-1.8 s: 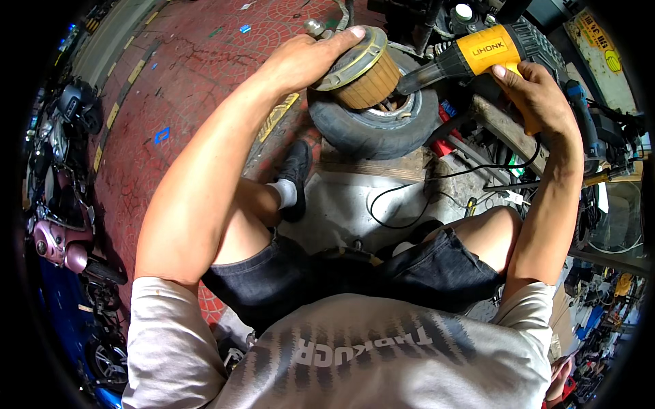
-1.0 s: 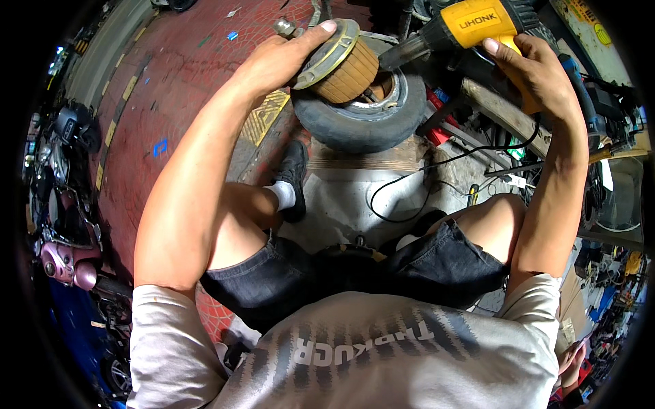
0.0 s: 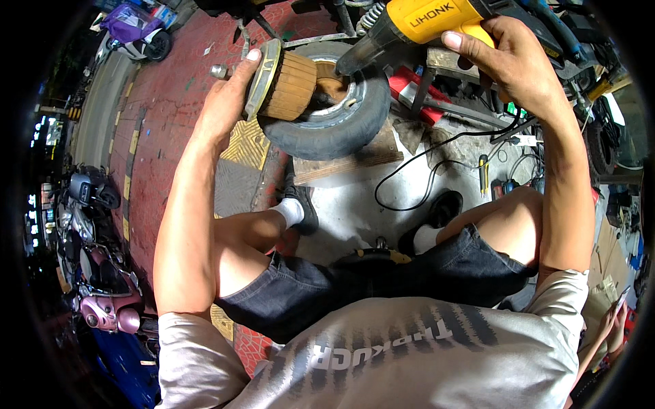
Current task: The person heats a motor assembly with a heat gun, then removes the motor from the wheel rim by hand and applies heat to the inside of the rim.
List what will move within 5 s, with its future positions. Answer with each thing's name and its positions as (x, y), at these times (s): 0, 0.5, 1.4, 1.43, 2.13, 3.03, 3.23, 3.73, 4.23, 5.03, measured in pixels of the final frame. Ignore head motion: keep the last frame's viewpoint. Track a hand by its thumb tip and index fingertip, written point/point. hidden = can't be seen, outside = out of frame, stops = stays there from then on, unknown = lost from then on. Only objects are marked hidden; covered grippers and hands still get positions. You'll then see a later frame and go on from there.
yellow heat gun: (424, 17) (412, 22) (419, 20) (423, 22) (475, 66) (491, 73) (488, 59) (467, 69) (473, 73) (473, 68)
rusty motor stator with cover and axle: (283, 84) (283, 84) (279, 85) (281, 83) (261, 75) (254, 71) (251, 71) (257, 71) (280, 77) (281, 78)
left hand: (258, 51)/(264, 76) (259, 52)/(264, 78) (255, 52)/(262, 77) (258, 52)/(262, 76) (234, 51)/(243, 61) (228, 50)/(235, 56) (225, 52)/(233, 59) (229, 53)/(235, 58) (227, 44)/(252, 60) (221, 46)/(243, 63)
right hand: (444, 40)/(473, 59) (435, 47)/(450, 43) (443, 51)/(458, 57) (448, 52)/(460, 57) (478, 107)/(480, 90) (494, 96)/(476, 89) (490, 90)/(472, 80) (469, 97)/(454, 95) (479, 99)/(462, 114) (479, 98)/(472, 116)

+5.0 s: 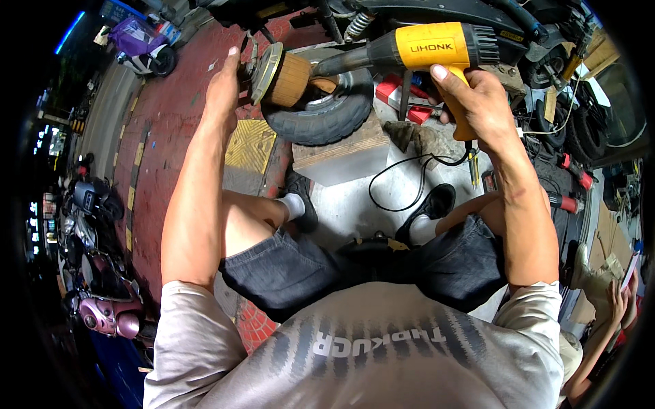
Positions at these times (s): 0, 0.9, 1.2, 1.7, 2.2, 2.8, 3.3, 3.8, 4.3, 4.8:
yellow heat gun: (428, 48) (430, 50) (430, 52) (421, 55) (417, 50) (421, 41) (432, 41) (438, 39) (441, 39) (433, 42)
left hand: (235, 49)/(250, 66) (237, 48)/(244, 64) (239, 49)/(243, 65) (241, 49)/(244, 66) (239, 51)/(254, 68) (244, 53)/(257, 68) (253, 54)/(256, 67) (295, 67)/(261, 42) (243, 52)/(252, 75) (252, 51)/(253, 71)
right hand: (433, 68)/(436, 88) (436, 72)/(444, 99) (436, 74)/(444, 100) (430, 81)/(431, 93) (425, 76)/(426, 81) (426, 66)/(432, 86) (437, 64)/(439, 85) (444, 64)/(445, 84) (448, 62)/(449, 86) (438, 68)/(438, 82)

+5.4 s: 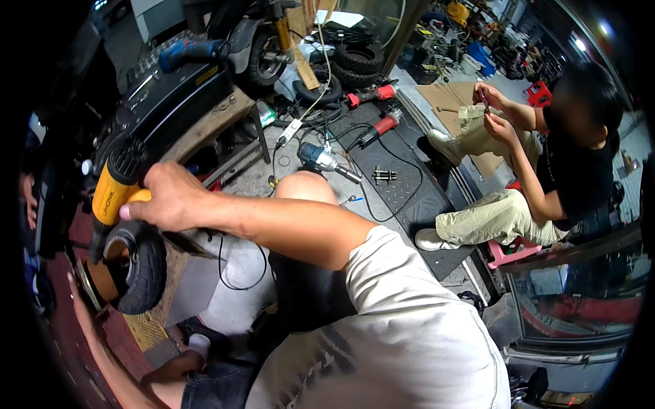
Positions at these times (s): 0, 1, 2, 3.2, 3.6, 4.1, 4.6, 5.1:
yellow heat gun: (113, 194) (119, 205) (122, 202) (116, 171) (101, 163) (119, 153) (123, 160) (124, 156)
left hand: (69, 278)/(83, 280) (70, 277)/(78, 277) (72, 276)/(90, 278) (67, 288)/(83, 291) (71, 291)/(87, 305) (75, 285)/(89, 297) (72, 282)/(87, 292) (72, 287)/(81, 290)
right hand: (128, 216)/(129, 196) (136, 222)/(148, 204) (135, 218)/(144, 202) (122, 185)/(136, 181) (108, 162)/(119, 170) (122, 156)/(133, 165) (127, 166)/(139, 171) (130, 161)/(141, 172)

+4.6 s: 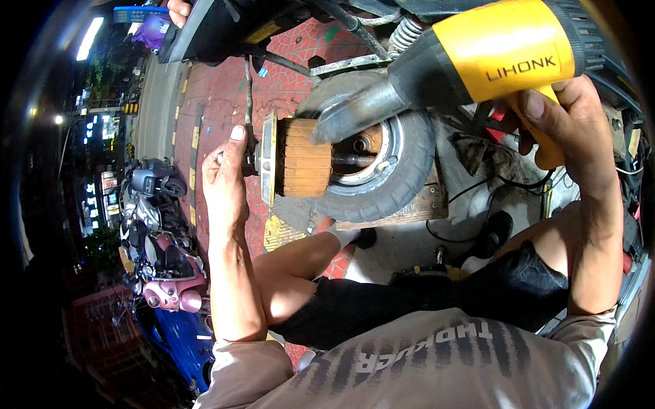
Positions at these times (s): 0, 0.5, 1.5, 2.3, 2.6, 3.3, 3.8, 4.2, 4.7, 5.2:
yellow heat gun: (496, 53) (504, 51) (532, 111) (510, 98) (508, 105) (507, 105) (510, 98) (525, 99) (520, 99) (521, 104)
rusty motor stator with cover and axle: (296, 157) (294, 155) (297, 156) (286, 150) (278, 152) (284, 149) (298, 149) stops
left hand: (235, 129)/(257, 148) (231, 129)/(246, 133) (264, 166)/(222, 115) (221, 116)/(250, 122) (222, 117)/(252, 133) (226, 123)/(251, 132) (236, 129)/(259, 149) (231, 118)/(270, 128) (228, 126)/(263, 137) (229, 121)/(265, 115)
right hand: (521, 95)/(501, 91) (527, 90)/(506, 100) (548, 153)/(522, 142) (515, 150)/(497, 156) (520, 158)/(497, 150) (520, 157)/(498, 152) (516, 148)/(496, 143) (530, 140)/(510, 127) (527, 147)/(505, 134) (531, 149)/(507, 140)

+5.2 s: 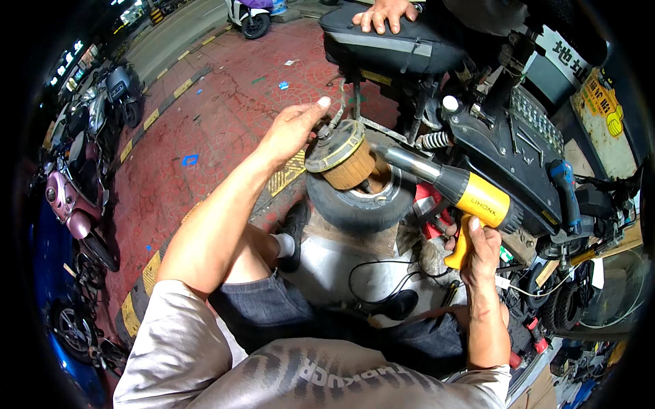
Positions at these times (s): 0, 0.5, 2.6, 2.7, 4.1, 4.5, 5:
yellow heat gun: (479, 198) (481, 225) (454, 246) (456, 246) (446, 250) (449, 247) (451, 243)
left hand: (327, 102)/(332, 119) (333, 110)/(331, 123) (330, 109)/(315, 124) stops
right hand: (476, 219)/(461, 216) (477, 247)/(463, 238) (431, 270)/(444, 249) (432, 269)/(445, 248) (423, 274)/(435, 250) (431, 273)/(443, 253) (437, 267)/(445, 254)

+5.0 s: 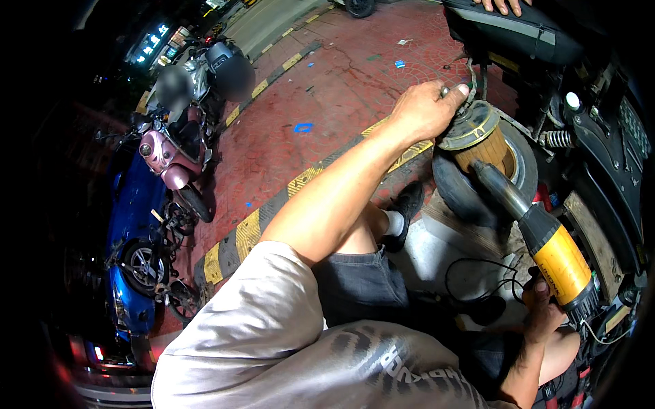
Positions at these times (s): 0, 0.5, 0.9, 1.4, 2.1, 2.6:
yellow heat gun: (558, 258) (563, 261) (565, 264) (576, 261) (591, 246) (568, 253)
left hand: (468, 87)/(444, 103) (463, 89)/(444, 105) (462, 89)/(446, 109) (468, 93)/(447, 110) (462, 98)/(446, 111) (458, 98)/(442, 112)
right hand: (540, 280)/(549, 268) (540, 280)/(555, 265) (544, 282)/(559, 261) (556, 282)/(563, 266) (577, 265)/(572, 252) (554, 273)/(558, 253)

